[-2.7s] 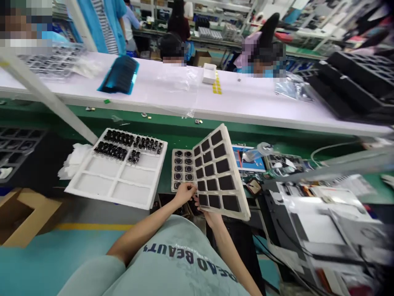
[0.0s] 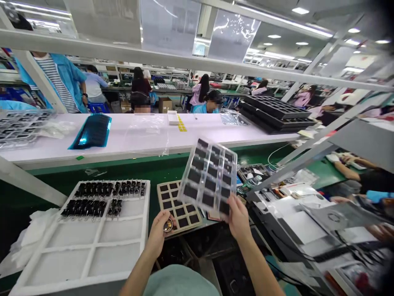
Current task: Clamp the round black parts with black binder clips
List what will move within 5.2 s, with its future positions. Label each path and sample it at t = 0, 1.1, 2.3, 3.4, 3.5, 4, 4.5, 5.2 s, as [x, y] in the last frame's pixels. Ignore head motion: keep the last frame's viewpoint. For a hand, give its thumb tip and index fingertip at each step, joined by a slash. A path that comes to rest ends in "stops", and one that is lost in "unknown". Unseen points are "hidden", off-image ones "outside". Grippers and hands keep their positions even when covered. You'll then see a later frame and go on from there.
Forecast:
clear plastic lid with black pads: [209, 177] [209, 140] stops
round black part: [168, 225] [177, 228] [175, 227] hidden hidden hidden [175, 226] [175, 226]
black clamping plates with binder clips: [114, 209] [114, 209] [122, 203] [187, 223] [183, 219] [175, 222] [186, 240] [187, 262]
black binder clip: hidden hidden hidden [191, 232] [192, 238] [188, 257] hidden hidden
left hand: [171, 213]/[171, 219] [151, 234]/[149, 236] [126, 206]/[123, 208] [187, 221]/[181, 217] [186, 221]/[180, 218] [180, 226]/[177, 224] [188, 254]/[185, 239] [194, 276]/[193, 258]
right hand: [227, 195]/[224, 193] [179, 226]/[177, 226] [176, 227]/[176, 223] [187, 239]/[187, 234] [187, 244]/[186, 236] [181, 260]/[186, 272] [192, 232]/[188, 235] [194, 243]/[194, 250]

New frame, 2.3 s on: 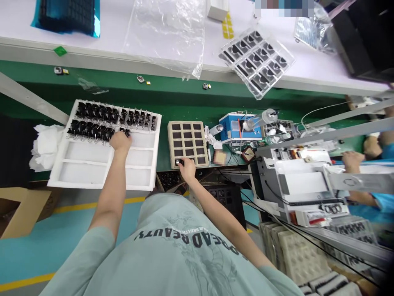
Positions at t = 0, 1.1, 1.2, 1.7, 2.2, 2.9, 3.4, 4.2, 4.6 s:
black clamping plates with binder clips: [125, 133] [208, 165] [203, 161] [191, 161] [199, 177] [196, 193] [205, 184] hidden hidden
black binder clip: hidden [201, 170] [201, 175] [191, 186] hidden hidden hidden hidden hidden
round black part: hidden hidden hidden hidden hidden hidden hidden [236, 181] [218, 164]
round black part: hidden hidden hidden hidden hidden hidden hidden [213, 171] [203, 178]
left hand: [130, 137]/[126, 138] [200, 162]/[192, 157] [198, 161]/[191, 157] [191, 164]/[186, 161] [193, 184]/[192, 174] [197, 199]/[197, 187] [199, 183]/[197, 181] [217, 168]/[215, 168] [205, 174]/[206, 174]
right hand: [180, 163]/[180, 159] [196, 176]/[195, 171] [196, 179]/[194, 173] [185, 188]/[187, 194] [201, 170]/[194, 171] [201, 179]/[198, 182] [199, 189]/[198, 179] [233, 180]/[233, 176] [218, 162]/[214, 161]

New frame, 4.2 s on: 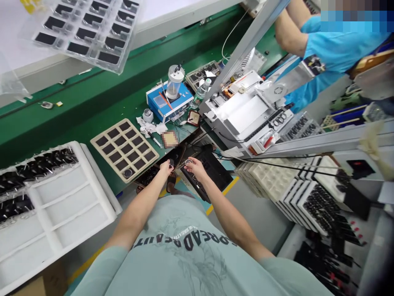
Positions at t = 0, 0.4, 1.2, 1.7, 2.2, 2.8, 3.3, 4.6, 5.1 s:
round black part: [188, 164] [162, 160] [126, 176] [124, 175] [125, 175] [127, 175] [124, 171] stops
round black part: [171, 164] [159, 182] [110, 215] [107, 205] [107, 207] [105, 210] [111, 197] [120, 167] [117, 162]
black clamping plates with binder clips: hidden hidden hidden hidden hidden hidden [5, 231] [6, 227] [34, 207]
left hand: [171, 159]/[170, 161] [157, 177]/[158, 177] [108, 214]/[107, 212] [106, 207]/[103, 204] [105, 211]/[103, 208] [103, 213]/[102, 212] [107, 201]/[106, 203] [27, 216]/[23, 216] [57, 197]/[63, 199]
right hand: [186, 163]/[187, 158] [161, 159]/[159, 159] [126, 179]/[124, 177] [124, 178]/[122, 175] [126, 178]/[124, 175] [128, 178]/[127, 177] [111, 193]/[112, 191] [114, 172]/[121, 167] [111, 180]/[115, 183]

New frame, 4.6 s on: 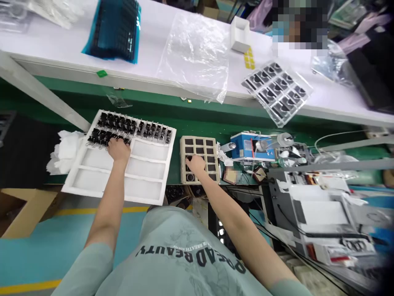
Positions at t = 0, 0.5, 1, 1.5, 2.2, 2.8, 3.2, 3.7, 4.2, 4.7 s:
black clamping plates with binder clips: [123, 142] [163, 149] [229, 181] [231, 174] [213, 172] [217, 193] [211, 205] [225, 201] hidden hidden
round black part: hidden hidden hidden hidden hidden hidden hidden hidden [248, 202] [226, 179]
round black part: hidden hidden hidden hidden hidden hidden hidden hidden [219, 190] [212, 197]
left hand: [128, 144]/[123, 142] [165, 150]/[162, 153] [222, 177]/[214, 169] [220, 169]/[210, 163] [210, 176]/[202, 173] [211, 201]/[209, 188] [208, 212]/[208, 200] [215, 200]/[214, 198] [221, 186]/[222, 185] [211, 191]/[215, 192]
right hand: [187, 159]/[192, 159] [196, 167]/[190, 170] [223, 175]/[219, 183] [219, 187]/[218, 186] [202, 199]/[205, 191] [224, 186]/[216, 180] [214, 194]/[210, 194] [215, 205]/[216, 191] [244, 201]/[248, 198] [230, 177]/[226, 175]

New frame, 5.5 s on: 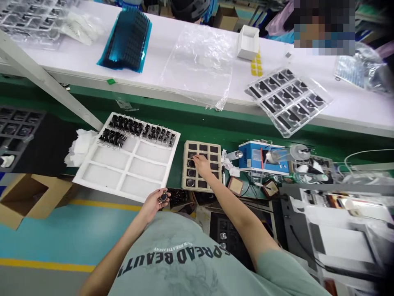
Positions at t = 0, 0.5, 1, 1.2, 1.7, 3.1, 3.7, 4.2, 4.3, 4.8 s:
round black part: [163, 197] [165, 172] [192, 147] [191, 148] [191, 149] [192, 149] [192, 146] stops
black clamping plates with binder clips: hidden hidden hidden hidden hidden [116, 141] [109, 141] [115, 149] [142, 165] [202, 183]
left hand: [164, 191]/[166, 190] [167, 173]/[164, 171] [155, 178]/[155, 179] [148, 181]/[147, 181] [145, 180]/[143, 178] [135, 168]/[136, 165] [119, 145]/[116, 142] [129, 152]/[129, 156] [150, 161]/[151, 166] [198, 180]/[198, 176]
right hand: [194, 160]/[190, 157] [176, 172]/[176, 168] [197, 146]/[195, 145] [195, 148]/[192, 148] [192, 151]/[195, 148] [191, 148]/[194, 146] [182, 192]/[184, 192] unknown

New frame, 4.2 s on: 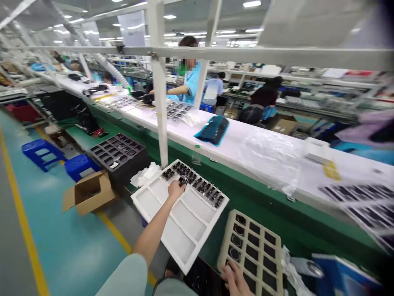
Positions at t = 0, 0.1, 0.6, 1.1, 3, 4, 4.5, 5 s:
black clamping plates with binder clips: [183, 181] [201, 204] [269, 262] [279, 275] [259, 281] outside outside hidden
left hand: [189, 188]/[187, 191] [207, 205]/[203, 210] [265, 254]/[260, 250] [277, 274]/[268, 261] [253, 289]/[248, 272] outside outside outside

